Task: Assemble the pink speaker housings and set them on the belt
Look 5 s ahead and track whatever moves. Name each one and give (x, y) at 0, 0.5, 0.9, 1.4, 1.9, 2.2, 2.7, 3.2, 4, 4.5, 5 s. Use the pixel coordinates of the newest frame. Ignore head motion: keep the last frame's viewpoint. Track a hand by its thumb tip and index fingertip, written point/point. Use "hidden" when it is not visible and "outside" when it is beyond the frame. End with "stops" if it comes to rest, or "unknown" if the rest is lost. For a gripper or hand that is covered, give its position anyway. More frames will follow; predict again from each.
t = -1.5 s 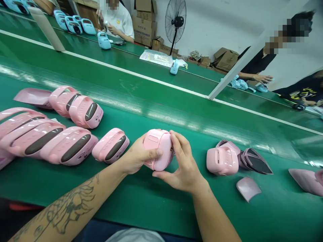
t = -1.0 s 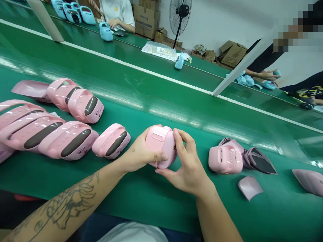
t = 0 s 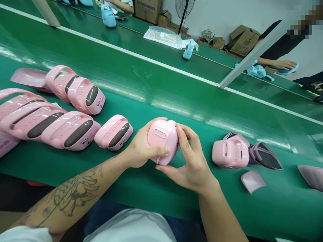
small pink speaker housing with handle: (163, 141) (162, 140) (162, 139) (161, 140) (160, 139) (161, 141) (154, 124) (172, 131) (171, 135) (168, 138) (160, 140)
left hand: (173, 151)/(165, 121) (174, 144)/(172, 130) (173, 143)/(167, 123) (174, 149)/(164, 119) (167, 132)/(171, 130) (170, 134)/(170, 133) (145, 131)/(156, 107) (165, 137)/(170, 108) (169, 144)/(162, 113) (164, 147)/(163, 116) (168, 150)/(161, 115)
right hand: (158, 163)/(177, 125) (155, 163)/(175, 123) (155, 164)/(175, 122) (156, 163)/(173, 126) (154, 170)/(176, 123) (154, 168)/(173, 124) (177, 143)/(175, 124) (184, 139)/(179, 120) (182, 144)/(182, 120) (183, 139)/(174, 124) (159, 163)/(172, 128)

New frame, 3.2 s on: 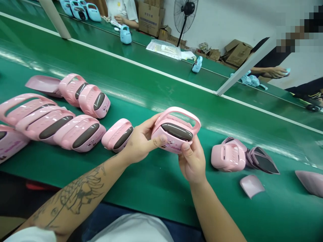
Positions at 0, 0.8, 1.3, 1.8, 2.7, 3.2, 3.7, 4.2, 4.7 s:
small pink speaker housing with handle: (174, 133) (173, 137) (170, 140) (163, 142) (162, 138) (167, 140) (171, 141) stops
left hand: (168, 138)/(172, 112) (172, 145)/(165, 117) (167, 148)/(165, 120) (170, 151)/(163, 119) (172, 149)/(162, 122) (176, 168)/(171, 124) (176, 159)/(170, 121) (173, 157)/(173, 125) (166, 149)/(171, 119)
right hand: (185, 141)/(180, 124) (183, 145)/(183, 124) (184, 141)/(175, 128) (161, 164)/(174, 130) (175, 151)/(175, 149) (172, 155)/(188, 127) (171, 155)/(183, 142) (166, 156)/(184, 145) (170, 159)/(189, 144)

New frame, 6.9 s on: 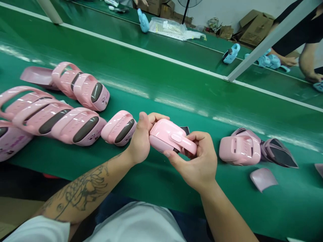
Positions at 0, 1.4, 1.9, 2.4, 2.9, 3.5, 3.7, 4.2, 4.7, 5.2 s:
small pink speaker housing with handle: (169, 138) (148, 186) (148, 176) (144, 178) (142, 177) (141, 175) (140, 175) (151, 158) (148, 160) (147, 159)
left hand: (139, 107)/(169, 122) (130, 166)/(150, 169) (134, 157)/(151, 159) (131, 152)/(143, 166) (122, 161)/(144, 161) (125, 155)/(143, 162) (126, 155)/(142, 161) (152, 174)/(148, 142) (148, 175)/(139, 142) (141, 167)/(138, 150)
right hand: (164, 150)/(184, 141) (146, 195)/(149, 167) (142, 192)/(148, 159) (140, 193)/(140, 161) (141, 193)/(142, 163) (139, 189)/(140, 165) (136, 186)/(141, 160) (158, 161)/(162, 141) (154, 172)/(162, 148) (146, 176)/(162, 157)

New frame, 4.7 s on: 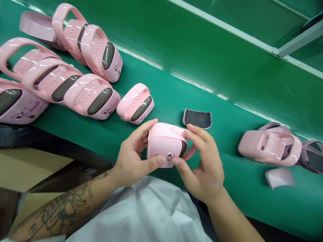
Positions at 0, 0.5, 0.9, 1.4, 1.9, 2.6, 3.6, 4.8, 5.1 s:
small pink speaker housing with handle: (167, 144) (165, 141) (170, 143) (169, 147) (169, 150) (169, 152) (166, 156) (164, 168) (164, 169)
left hand: (166, 159)/(157, 123) (160, 150)/(154, 131) (168, 155)/(169, 129) (176, 169)/(166, 131) (177, 171)/(166, 133) (185, 177)/(166, 134) (179, 175)/(161, 139) (161, 183)/(162, 148) (159, 184)/(161, 146)
right hand: (173, 157)/(184, 134) (162, 157)/(181, 142) (167, 161)/(183, 137) (169, 164)/(183, 146) (168, 166)/(183, 151) (167, 168)/(181, 153) (170, 174)/(179, 163) (167, 183)/(178, 161) (166, 188)/(179, 172)

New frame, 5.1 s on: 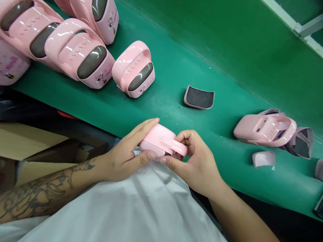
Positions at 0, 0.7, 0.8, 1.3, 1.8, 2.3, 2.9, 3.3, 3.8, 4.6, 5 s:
small pink speaker housing with handle: (160, 142) (160, 141) (160, 140) (162, 139) (159, 140) (161, 139) (166, 137) (172, 111) (178, 130) (179, 132) (180, 132)
left hand: (154, 155)/(158, 120) (158, 155)/(165, 122) (160, 154)/(166, 122) (162, 153)/(167, 121) (153, 145)/(164, 118) (156, 153)/(164, 120) (163, 147)/(166, 119) (149, 100)/(167, 104) (170, 143)/(178, 112) (184, 150)/(180, 119) (185, 148)/(183, 117)
right hand: (161, 158)/(174, 146) (159, 156)/(174, 144) (160, 156)/(174, 144) (164, 153)/(176, 144) (165, 154)/(176, 144) (164, 154)/(178, 142) (167, 147)/(182, 135) (165, 139)/(183, 105) (172, 151)/(186, 111) (178, 151)/(184, 117) (179, 153)/(186, 116)

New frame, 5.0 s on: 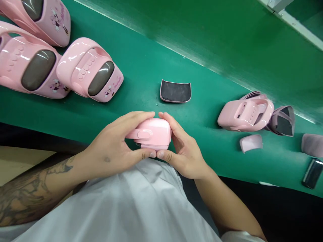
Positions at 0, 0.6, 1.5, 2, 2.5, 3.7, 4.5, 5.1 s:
small pink speaker housing with handle: (154, 134) (154, 134) (146, 131) (136, 132) (146, 138) (144, 143) (140, 138) (145, 138)
left hand: (159, 150)/(155, 118) (159, 153)/(161, 119) (144, 149)/(149, 114) (130, 156)/(132, 117) (145, 165)/(142, 116) (148, 165)/(141, 124) (115, 117)/(137, 119) (126, 122)/(138, 123)
right hand: (155, 157)/(161, 115) (157, 155)/(162, 116) (149, 159)/(159, 109) (140, 160)/(150, 114) (144, 162)/(152, 118) (145, 159)/(157, 117) (148, 144)/(155, 118) (164, 122)/(152, 118)

